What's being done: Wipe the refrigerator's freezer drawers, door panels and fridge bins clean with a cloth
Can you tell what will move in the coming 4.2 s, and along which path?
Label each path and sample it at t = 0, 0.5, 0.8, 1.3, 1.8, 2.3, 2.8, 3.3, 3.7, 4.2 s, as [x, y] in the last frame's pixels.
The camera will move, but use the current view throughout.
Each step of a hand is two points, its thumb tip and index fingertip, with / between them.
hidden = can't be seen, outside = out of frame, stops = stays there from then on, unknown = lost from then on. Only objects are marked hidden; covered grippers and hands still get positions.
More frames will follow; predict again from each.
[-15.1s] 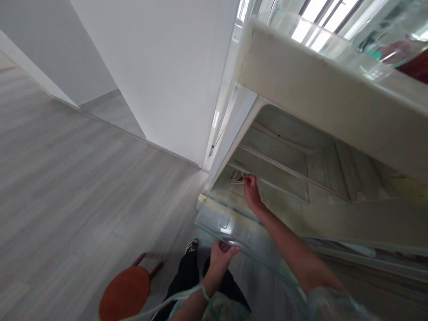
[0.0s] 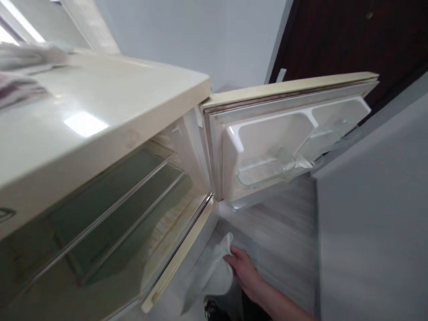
white cleaning cloth: [211, 272] [266, 92] [225, 98] [302, 81] [302, 86] [375, 76] [314, 104] [310, 103] [251, 141] [244, 150]
cream refrigerator door with bins: [284, 138] [298, 131] [277, 137] [260, 155] [257, 157] [260, 157] [256, 157] [257, 157] [258, 152] [260, 151]
right hand: [220, 255]/[213, 255] [276, 139]/[260, 119] [225, 122]/[216, 123] [298, 97]/[290, 98] [298, 106]/[284, 101] [379, 88]/[360, 87] [310, 117]/[295, 114] [318, 113]/[301, 112] [246, 150]/[243, 150] [251, 150]/[246, 149]

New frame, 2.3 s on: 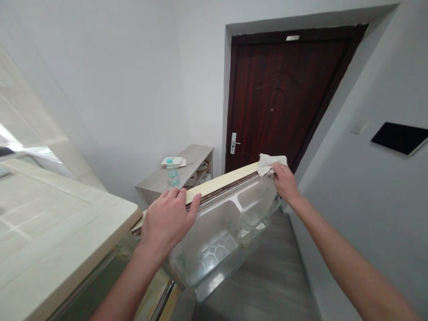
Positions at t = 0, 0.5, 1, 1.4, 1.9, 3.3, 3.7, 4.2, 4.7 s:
white cleaning cloth: [270, 164] [234, 193] [233, 191] [191, 232] [192, 234] [217, 228] [262, 233] [254, 206] [261, 201]
left hand: [200, 196]/[188, 201] [194, 196]/[187, 202] [193, 195]/[187, 202] [190, 196]/[186, 201] [192, 199]/[187, 203] [195, 200]/[187, 203] stops
right hand: [274, 172]/[266, 169] [232, 205]/[224, 202] [239, 199]/[229, 198] [185, 246]/[185, 244] [198, 234]/[194, 232] [227, 235]/[220, 233] [282, 213]/[276, 209] [252, 220]/[242, 211] [260, 210]/[253, 208]

